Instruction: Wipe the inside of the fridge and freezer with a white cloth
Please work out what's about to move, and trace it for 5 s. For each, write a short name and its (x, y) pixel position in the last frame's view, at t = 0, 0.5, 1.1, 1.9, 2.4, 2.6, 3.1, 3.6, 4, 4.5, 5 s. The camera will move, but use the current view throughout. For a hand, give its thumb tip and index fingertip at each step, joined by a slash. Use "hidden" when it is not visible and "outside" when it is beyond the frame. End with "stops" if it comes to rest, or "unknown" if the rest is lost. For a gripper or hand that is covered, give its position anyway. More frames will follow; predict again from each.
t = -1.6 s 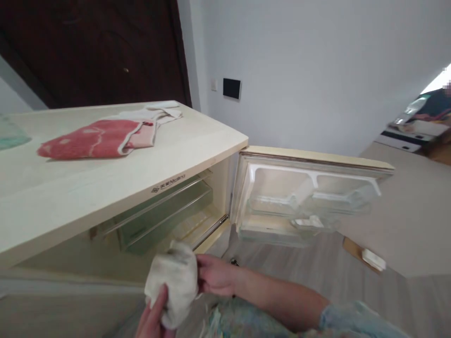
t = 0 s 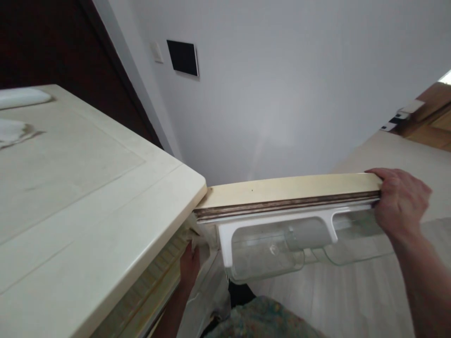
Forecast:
white cleaning cloth: hidden (197, 235) (190, 230) (241, 243) (272, 246) (289, 248) (253, 244) (267, 258) (269, 273) outside hidden
cream fridge door: (296, 230) (291, 231) (286, 261) (298, 276) (307, 287) (310, 294) (309, 291) (314, 306) (316, 306) outside (303, 288)
right hand: (389, 180)/(364, 173) (417, 207)/(391, 196) outside/(431, 240) outside/(448, 255) outside/(444, 251) outside/(445, 253) outside/(442, 252) outside/(450, 261) outside unknown

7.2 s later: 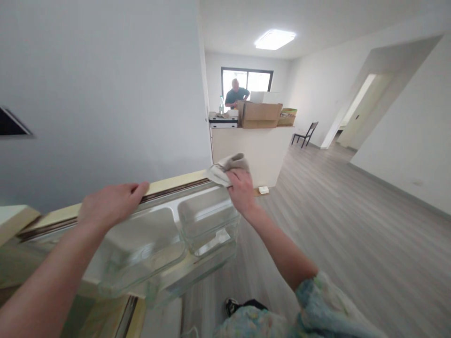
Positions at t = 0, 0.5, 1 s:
white cleaning cloth: (227, 170) (203, 174) (116, 197)
cream fridge door: (159, 233) (168, 231) (166, 228)
left hand: (148, 183)/(141, 193) (114, 184)/(114, 200) (104, 181)/(109, 199)
right hand: (228, 181)/(223, 178) (204, 186)/(202, 185) (119, 212)/(117, 212)

